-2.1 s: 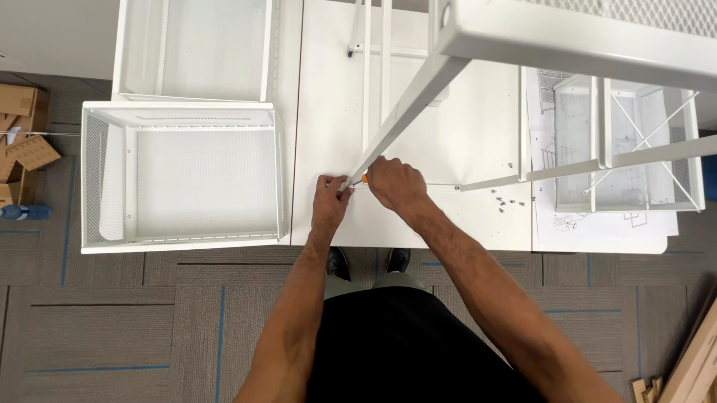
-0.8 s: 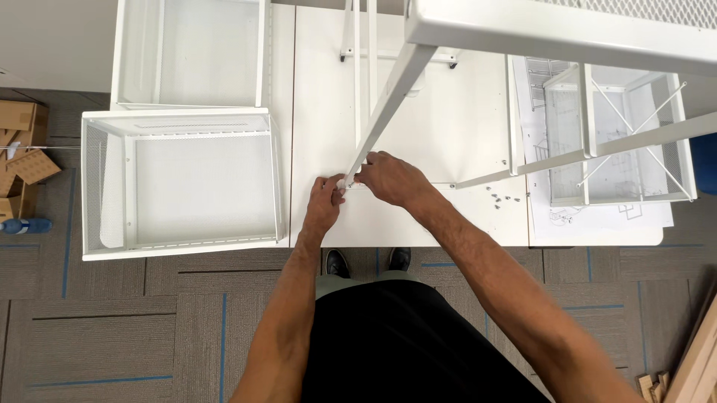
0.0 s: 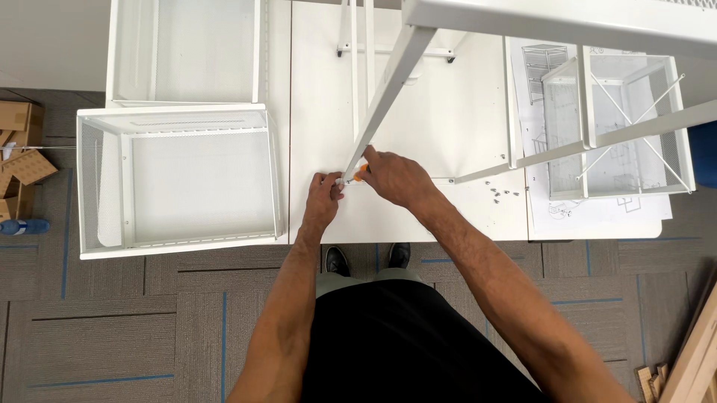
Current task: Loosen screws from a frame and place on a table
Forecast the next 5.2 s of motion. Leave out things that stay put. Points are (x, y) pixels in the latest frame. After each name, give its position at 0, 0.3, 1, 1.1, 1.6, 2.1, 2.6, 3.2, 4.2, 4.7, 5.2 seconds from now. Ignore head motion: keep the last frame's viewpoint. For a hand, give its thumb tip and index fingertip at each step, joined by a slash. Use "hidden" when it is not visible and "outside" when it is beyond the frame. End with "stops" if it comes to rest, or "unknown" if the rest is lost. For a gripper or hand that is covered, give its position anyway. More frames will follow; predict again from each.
right hand: (358, 172)/(371, 165) (367, 176)/(367, 173) (369, 175)/(369, 171) (369, 175)/(367, 175) (368, 179)/(368, 164) (368, 174)/(372, 162) (364, 181)/(362, 173) (366, 177)/(362, 169) (364, 177)/(365, 171) (369, 175)/(359, 171) (377, 178)/(370, 165)

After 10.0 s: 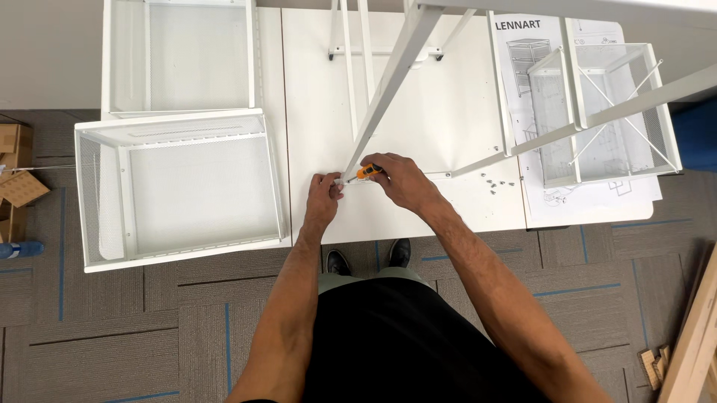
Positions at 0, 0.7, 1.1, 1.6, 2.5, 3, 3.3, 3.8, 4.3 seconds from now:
orange-handled screwdriver: (363, 174) (475, 199) (534, 202) (550, 192) (533, 192) (494, 176) (486, 171) (481, 171) (473, 171)
small silver screw: (345, 182) (425, 196) (471, 196) (461, 197) hidden hidden hidden hidden hidden
left hand: (339, 183)/(340, 176) (338, 194)/(333, 180) (411, 207)/(408, 210) (494, 197)/(489, 191) (429, 209)/(434, 200) (398, 189)/(397, 174) (409, 197)/(402, 174) stops
right hand: (374, 175)/(364, 164) (491, 202)/(493, 190) (551, 206)/(549, 197) (568, 194)/(562, 185) (547, 198)/(543, 185) (496, 185)/(503, 170) (488, 176)/(497, 164) (481, 177)/(492, 166) (480, 183)/(477, 169)

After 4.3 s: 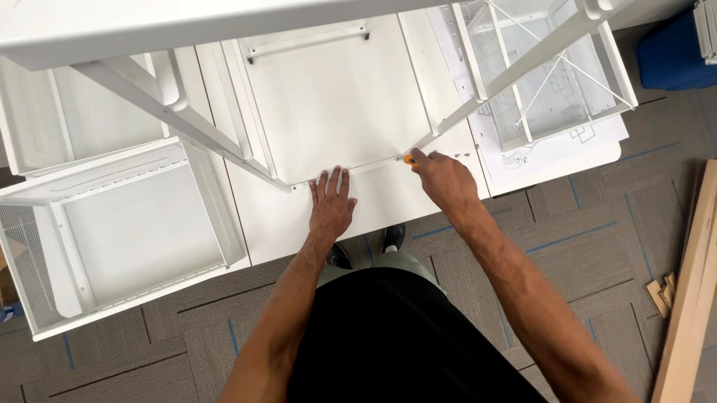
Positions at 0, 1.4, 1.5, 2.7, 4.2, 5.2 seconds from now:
right hand: (417, 171)/(413, 157) (414, 156)/(417, 156) (418, 158)/(415, 157) (414, 144)/(415, 149) (411, 149)/(408, 151) (403, 150)/(407, 145)

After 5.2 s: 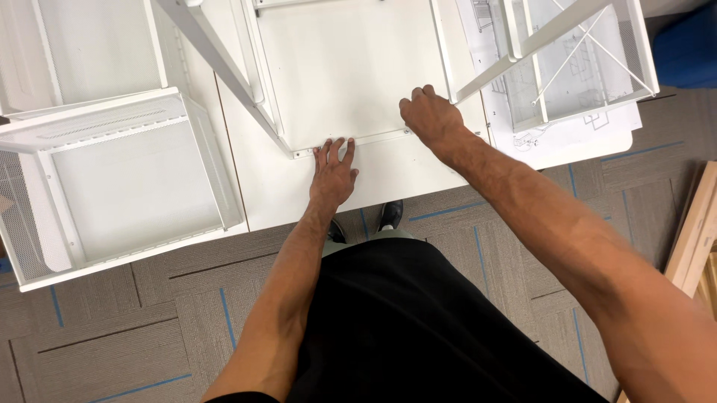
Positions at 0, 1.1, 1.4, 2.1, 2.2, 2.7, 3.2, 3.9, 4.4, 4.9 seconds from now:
orange-handled screwdriver: hidden hidden hidden hidden hidden hidden (414, 129) (422, 132) (428, 134) (445, 139)
right hand: (414, 122)/(418, 117) (414, 128)/(409, 122) (416, 126)/(413, 119) (426, 129)/(415, 129) (422, 130)/(412, 131) (419, 132)/(421, 129) (432, 134)/(427, 127) (423, 140)/(422, 134) (447, 144)/(436, 131) (463, 149)/(457, 131)

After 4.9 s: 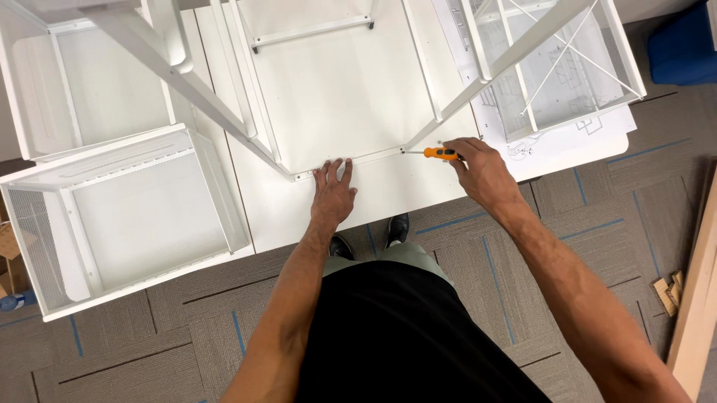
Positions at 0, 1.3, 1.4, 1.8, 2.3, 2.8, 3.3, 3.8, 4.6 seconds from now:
orange-handled screwdriver: (435, 152) (528, 160) (527, 160) (499, 158) (430, 157) (421, 160) stops
small silver screw: (403, 151) (449, 164) (447, 165) hidden hidden hidden hidden hidden hidden
left hand: (353, 189)/(349, 163) (447, 166)/(443, 164) (447, 168)/(442, 165) (432, 175)/(428, 173) (362, 210)/(360, 205) (306, 205)/(301, 205) (335, 186)/(333, 175) (314, 185)/(321, 175) (286, 189)/(280, 189)
right hand: (453, 161)/(445, 144) (535, 169)/(531, 158) (537, 169)/(531, 159) (515, 165)/(500, 170) (424, 179)/(432, 171) (420, 180)/(433, 166) (421, 154)/(430, 133) (414, 149)/(421, 156) (404, 155)/(421, 143)

